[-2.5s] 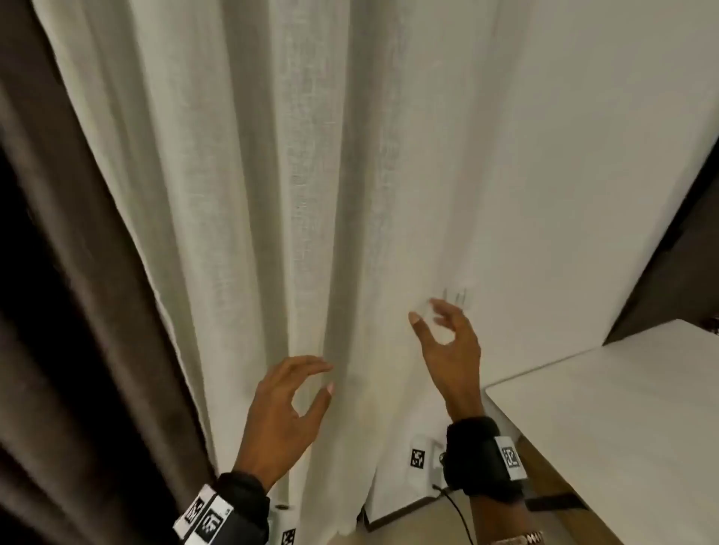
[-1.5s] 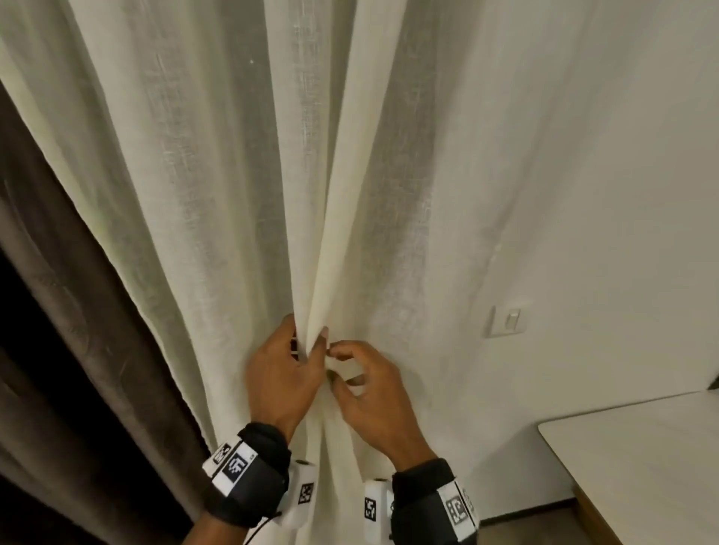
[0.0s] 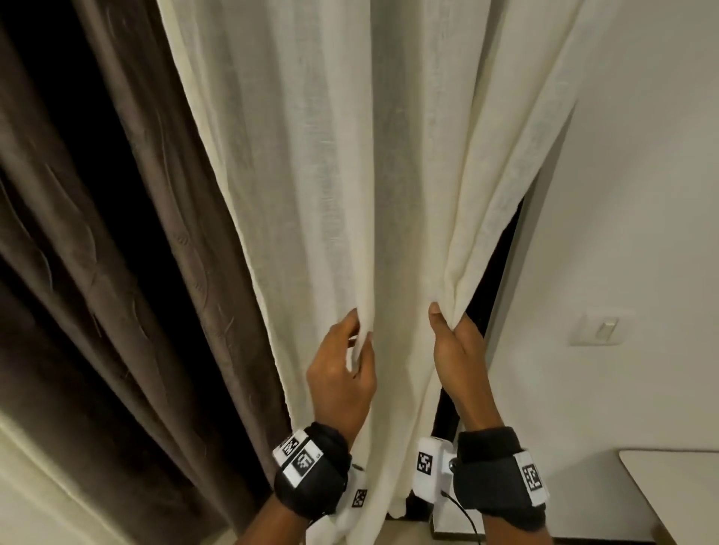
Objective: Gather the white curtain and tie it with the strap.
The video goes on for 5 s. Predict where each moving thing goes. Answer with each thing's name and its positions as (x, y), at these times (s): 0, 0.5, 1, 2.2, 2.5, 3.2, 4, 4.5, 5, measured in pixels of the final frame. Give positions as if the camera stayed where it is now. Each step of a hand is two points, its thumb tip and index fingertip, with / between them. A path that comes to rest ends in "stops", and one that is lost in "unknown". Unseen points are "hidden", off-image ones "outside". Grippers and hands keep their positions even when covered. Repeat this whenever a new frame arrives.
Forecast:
white sheer curtain: (376, 236) (390, 220) (397, 243) (393, 282) (397, 285) (399, 292) (389, 297) (388, 298) (413, 300)
white fabric strap: hidden hidden hidden (417, 406) (410, 471) (459, 379) (415, 403) (423, 396) (389, 423)
left hand: (366, 336)/(359, 313) (337, 328)/(300, 301) (428, 341)/(409, 308) (401, 343)/(397, 328) (407, 352)/(403, 335) (410, 381)/(409, 361) (404, 382)/(387, 381) (407, 376)/(380, 357) (368, 439)/(384, 408)
right hand: (434, 304)/(431, 289) (453, 308)/(442, 319) (374, 372)/(376, 337) (438, 431)/(438, 402) (408, 482)/(398, 444) (464, 381)/(449, 372) (412, 384)/(397, 376) (407, 396)/(402, 386) (427, 386)/(419, 383)

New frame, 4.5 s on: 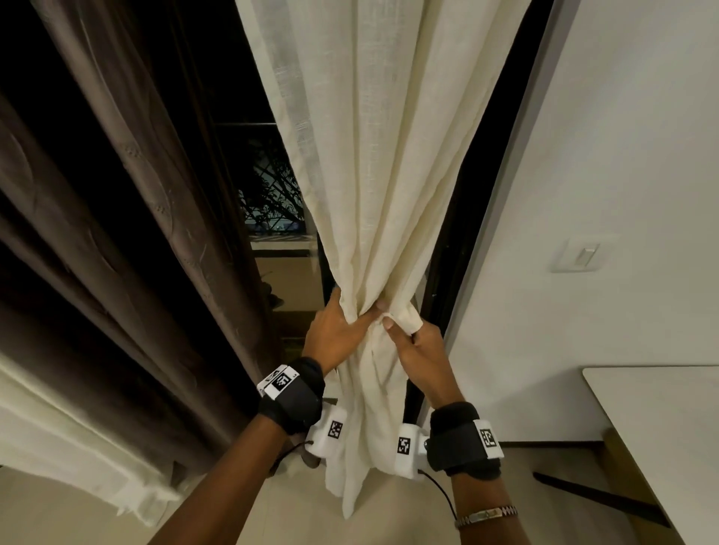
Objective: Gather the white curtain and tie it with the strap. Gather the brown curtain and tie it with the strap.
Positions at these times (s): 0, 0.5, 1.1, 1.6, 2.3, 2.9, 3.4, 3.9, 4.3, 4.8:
white sheer curtain: (368, 219) (395, 223) (397, 213) (374, 206) (372, 212) (368, 216) (380, 215) (376, 200) (389, 180) (380, 173)
white fabric strap: (404, 318) (370, 344) (406, 340) (389, 307) (391, 318) (390, 316) (393, 311) (379, 310) stops
left hand: (388, 300)/(362, 284) (350, 359)/(366, 330) (416, 350)/(415, 339) (389, 308)/(399, 297) (389, 313)/(391, 316) (388, 315)/(383, 320) (390, 319)/(400, 331) (343, 213)/(316, 199) (300, 217)/(303, 208) (242, 291)/(249, 284)
right hand: (389, 319)/(384, 310) (409, 311)/(401, 308) (392, 306)/(391, 315) (393, 319)/(378, 312) (418, 308)/(398, 305) (401, 313)/(382, 315) (368, 342)/(381, 299) (413, 215)/(418, 200) (496, 210)/(486, 229) (267, 279)/(274, 302)

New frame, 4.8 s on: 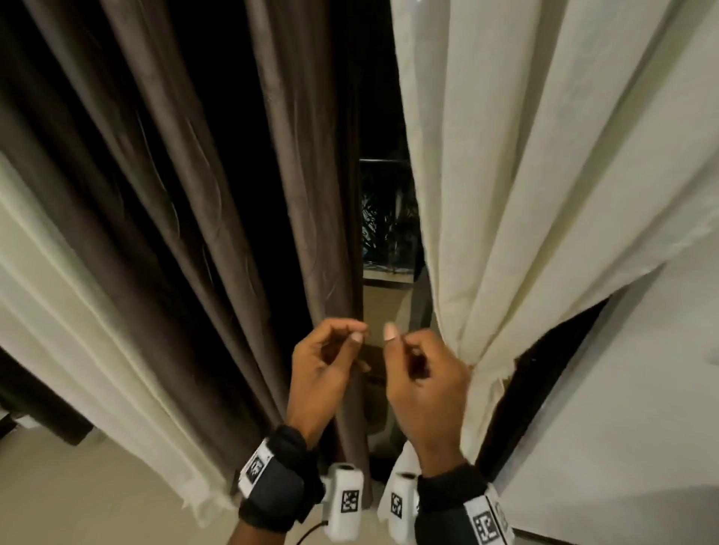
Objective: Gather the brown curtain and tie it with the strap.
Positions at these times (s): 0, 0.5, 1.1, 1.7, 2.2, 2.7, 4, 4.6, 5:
brown satin curtain: (225, 236) (216, 203) (159, 197) (142, 174) (144, 171) (133, 149) (43, 3) outside (34, 4)
dark brown strap: hidden hidden hidden hidden (21, 164) (21, 164) (146, 128) (150, 128) hidden
left hand: (356, 336)/(364, 330) (259, 297)/(227, 281) (272, 327)/(283, 316) (227, 294)/(232, 282) (135, 277)/(94, 267) (208, 303)/(205, 294) (152, 191)/(153, 135) (126, 173)/(101, 131) (142, 153)/(133, 122)
right hand: (392, 333)/(395, 358) (354, 296)/(363, 305) (261, 282)/(294, 272) (240, 272)/(246, 303) (272, 263)/(260, 290) (177, 263)/(216, 270) (120, 104)/(154, 118) (196, 137)/(170, 130) (169, 125)/(156, 97)

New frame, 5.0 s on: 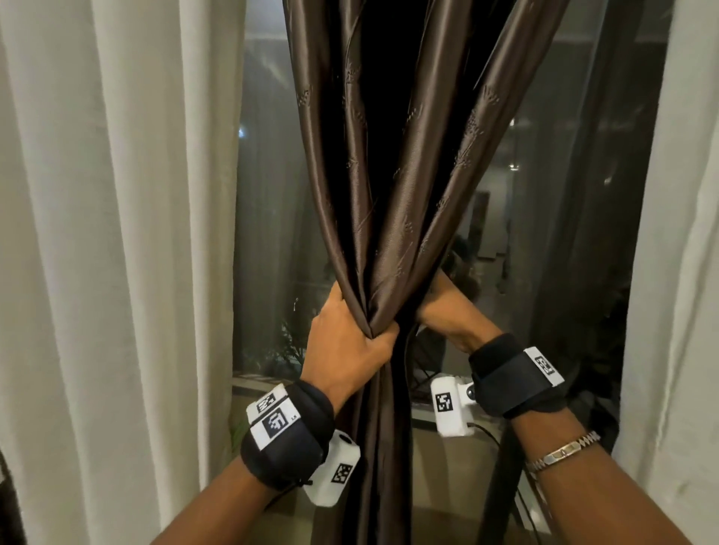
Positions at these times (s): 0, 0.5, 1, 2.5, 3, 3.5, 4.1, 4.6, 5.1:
brown satin curtain: (388, 225) (379, 223) (397, 227) (400, 216) (393, 219) (399, 203) (391, 205) (399, 193) (385, 239)
left hand: (394, 324)/(375, 294) (392, 320)/(382, 322) (405, 311)/(387, 320) (383, 318)/(382, 312) (391, 322)/(367, 296) (380, 269)/(350, 259) (352, 212)/(349, 203) (289, 187)/(294, 213) (309, 273)/(306, 283)
right hand: (390, 295)/(382, 272) (444, 291)/(437, 273) (408, 325)/(400, 317) (388, 303)/(392, 268) (391, 310)/(375, 286) (424, 238)/(419, 258) (418, 306)/(413, 298) (514, 199)/(510, 231) (470, 238)/(484, 250)

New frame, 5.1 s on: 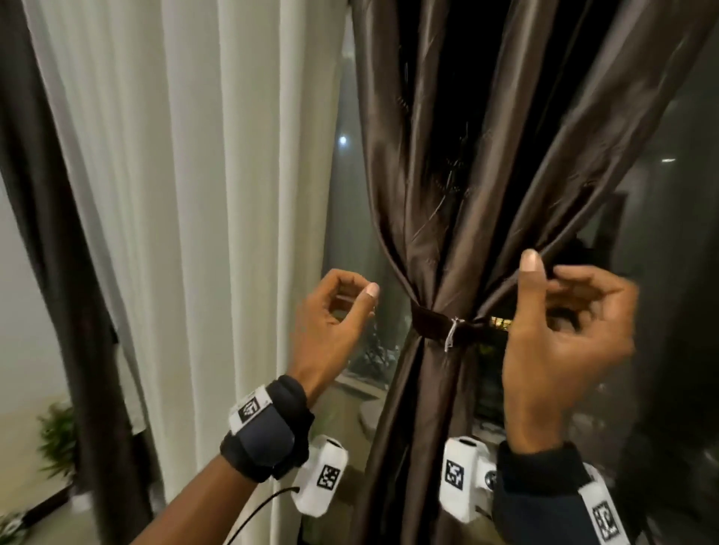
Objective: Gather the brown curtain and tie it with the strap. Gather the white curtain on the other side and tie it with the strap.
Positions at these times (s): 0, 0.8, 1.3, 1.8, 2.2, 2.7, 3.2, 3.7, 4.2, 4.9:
white sheer curtain: (253, 247) (226, 281) (186, 281) (187, 275) (230, 271) (216, 272) (189, 290) (178, 293) (201, 314) (201, 320)
white fabric strap: hidden hidden hidden hidden hidden hidden hidden (208, 439) (247, 419) (209, 410)
left hand: (372, 285)/(369, 294) (210, 353)/(199, 339) (223, 398)/(232, 384) (231, 386)/(234, 362) (165, 340)/(137, 330) (198, 379)/(209, 365) (204, 381)/(236, 343) (205, 336)/(215, 333) (220, 390)/(219, 400) (213, 392)/(213, 372)
right hand: (542, 261)/(561, 276) (299, 362)/(301, 359) (226, 358)/(256, 352) (202, 348)/(236, 347) (261, 354)/(272, 355) (225, 341)/(243, 348) (187, 388)/(202, 372) (228, 421)/(244, 386) (265, 424)/(268, 411) (213, 395)/(220, 401)

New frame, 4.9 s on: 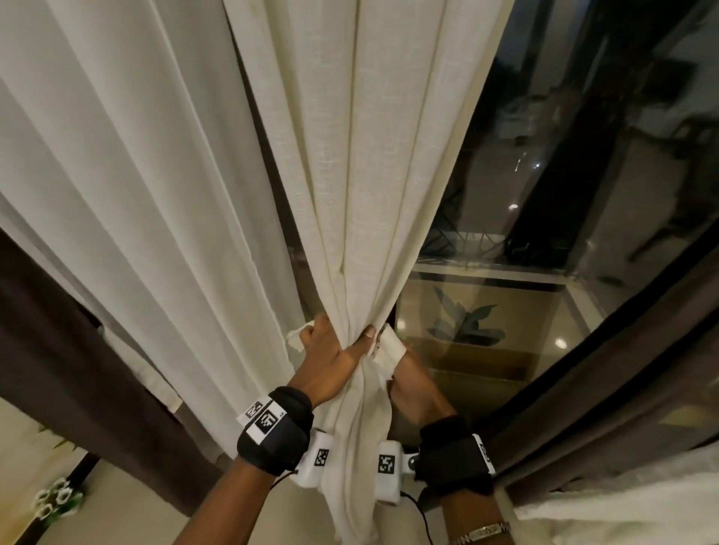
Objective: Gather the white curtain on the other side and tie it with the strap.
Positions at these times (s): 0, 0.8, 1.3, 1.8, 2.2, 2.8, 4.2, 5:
white sheer curtain: (359, 230) (392, 234) (408, 235) (387, 235) (367, 233) (368, 240) (418, 206) (369, 174)
white fabric strap: (388, 348) (405, 343) (390, 346) (389, 364) (378, 340) (378, 358) (398, 358) (398, 358)
left hand: (371, 324)/(355, 299) (393, 337)/(390, 335) (326, 411)/(375, 390) (409, 373)/(409, 375) (377, 339)/(382, 342) (374, 378)/(365, 357) (300, 236)/(300, 269) (218, 319)/(217, 311)
right hand: (370, 327)/(362, 329) (380, 347)/(388, 332) (387, 340)/(392, 326) (376, 338)/(372, 341) (386, 349)/(382, 341) (385, 363)/(373, 355) (578, 238)/(554, 248) (218, 269)/(271, 237)

